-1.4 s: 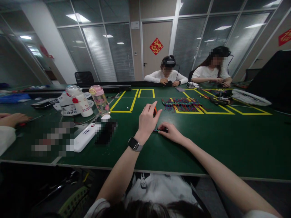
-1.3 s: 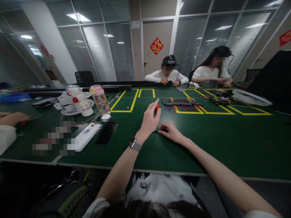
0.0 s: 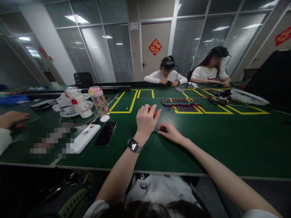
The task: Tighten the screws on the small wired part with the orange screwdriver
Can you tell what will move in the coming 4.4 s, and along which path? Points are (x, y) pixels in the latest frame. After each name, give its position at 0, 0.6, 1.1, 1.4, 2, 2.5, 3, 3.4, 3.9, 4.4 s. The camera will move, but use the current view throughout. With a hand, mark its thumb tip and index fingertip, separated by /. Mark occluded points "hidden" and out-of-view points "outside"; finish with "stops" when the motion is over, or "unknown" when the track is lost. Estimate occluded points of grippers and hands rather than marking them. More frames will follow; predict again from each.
left hand: (158, 111)/(158, 105) (160, 111)/(163, 103) (161, 111)/(162, 106) (159, 110)/(163, 107) (159, 109)/(159, 106) (156, 109)/(158, 103) (158, 109)/(157, 102) (158, 110)/(159, 102) (159, 110)/(158, 105) (157, 109)/(158, 102)

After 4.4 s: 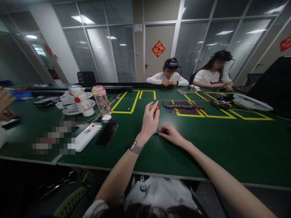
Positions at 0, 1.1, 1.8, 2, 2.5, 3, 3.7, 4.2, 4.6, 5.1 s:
left hand: (159, 110)/(160, 103) (162, 112)/(166, 105) (161, 111)/(164, 104) (160, 111)/(160, 105) (159, 111)/(160, 102) (161, 112)/(159, 104) (160, 112)/(160, 103) (159, 112)/(158, 103) (159, 112)/(159, 103) (161, 112)/(161, 106)

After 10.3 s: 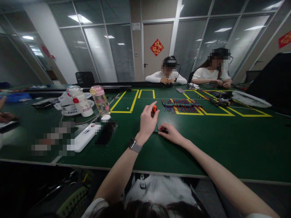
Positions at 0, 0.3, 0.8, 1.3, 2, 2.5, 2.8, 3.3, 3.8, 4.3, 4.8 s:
left hand: (158, 111)/(158, 102) (159, 111)/(159, 103) (158, 111)/(158, 101) (158, 111)/(159, 101) (158, 111)/(159, 101) (159, 112)/(160, 103) (160, 112)/(160, 103) (156, 110)/(155, 103) (156, 110)/(155, 102) (162, 113)/(163, 105) (159, 110)/(159, 106)

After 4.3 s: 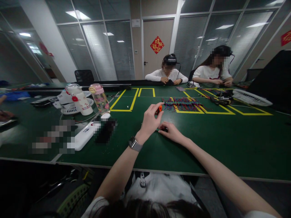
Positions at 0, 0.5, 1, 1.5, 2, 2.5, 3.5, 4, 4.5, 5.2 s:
left hand: (162, 111)/(164, 104) (159, 108)/(159, 104) (157, 107)/(159, 100) (163, 110)/(163, 105) (160, 108)/(162, 103) (161, 109)/(163, 103) (160, 108)/(162, 104) (160, 108)/(162, 104) (156, 108)/(159, 102) (159, 108)/(161, 103)

